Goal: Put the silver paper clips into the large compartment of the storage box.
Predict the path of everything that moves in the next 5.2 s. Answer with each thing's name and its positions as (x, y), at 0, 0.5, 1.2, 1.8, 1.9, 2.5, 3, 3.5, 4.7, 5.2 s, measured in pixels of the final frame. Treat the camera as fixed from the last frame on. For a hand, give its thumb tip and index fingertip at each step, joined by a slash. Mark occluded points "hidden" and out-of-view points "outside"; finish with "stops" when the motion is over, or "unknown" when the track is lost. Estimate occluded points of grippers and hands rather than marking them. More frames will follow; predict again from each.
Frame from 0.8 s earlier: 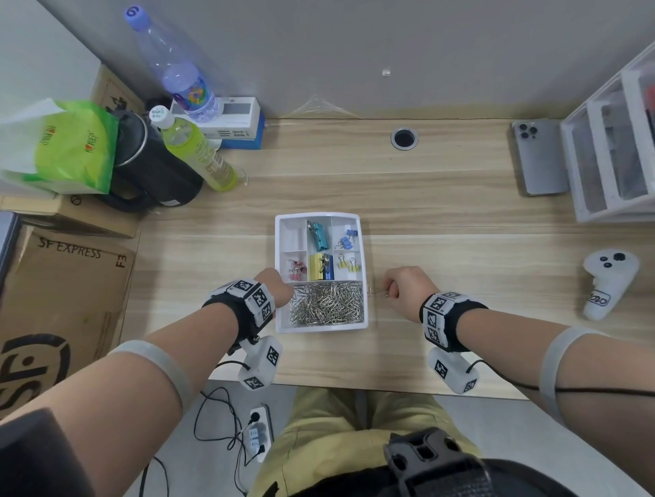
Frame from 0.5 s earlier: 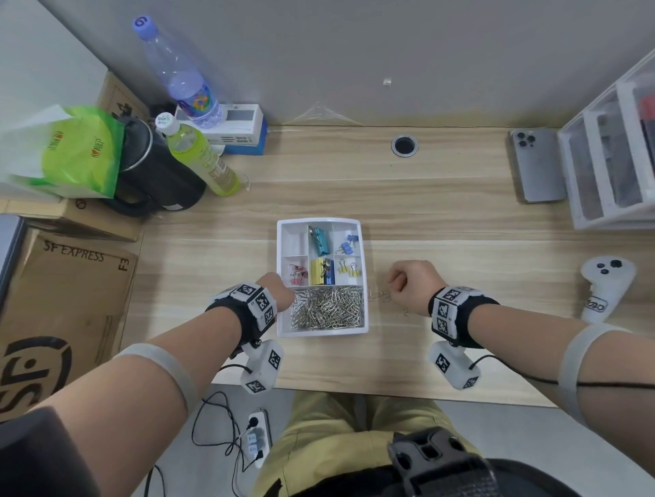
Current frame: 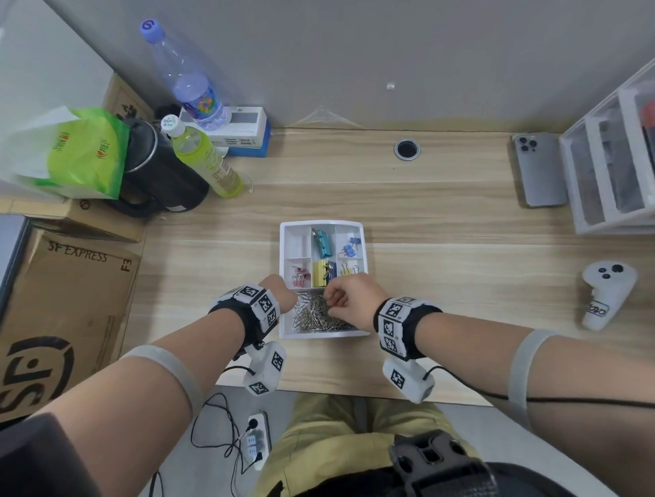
small bunch of silver paper clips: (383, 299) (383, 299) (387, 300) (388, 299) (386, 299) (387, 296) (389, 293) (386, 292) hidden (348, 283)
right hand: (330, 312)/(325, 301) (408, 308)/(409, 308) (395, 302)/(378, 295) (388, 291)/(398, 297) (385, 287)/(393, 294) (380, 294)/(379, 296) (386, 299)/(392, 282) (389, 296)/(381, 280) (390, 288)/(382, 281) (344, 297)/(346, 279)

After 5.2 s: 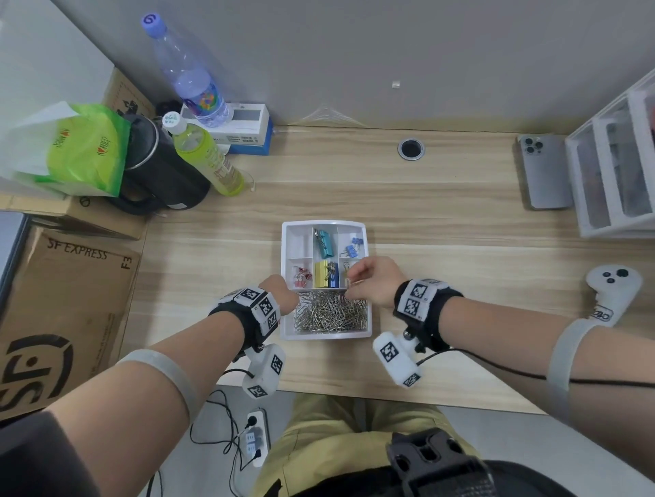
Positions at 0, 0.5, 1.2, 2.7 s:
white compartment storage box: (325, 280) (325, 280) (349, 253) (349, 148)
left hand: (285, 298)/(286, 300) (281, 299)/(283, 303) (318, 228)/(283, 223) (289, 161)/(282, 184)
right hand: (346, 299)/(348, 280) (369, 263)/(383, 279) (404, 240)/(408, 249) (406, 149)/(412, 163)

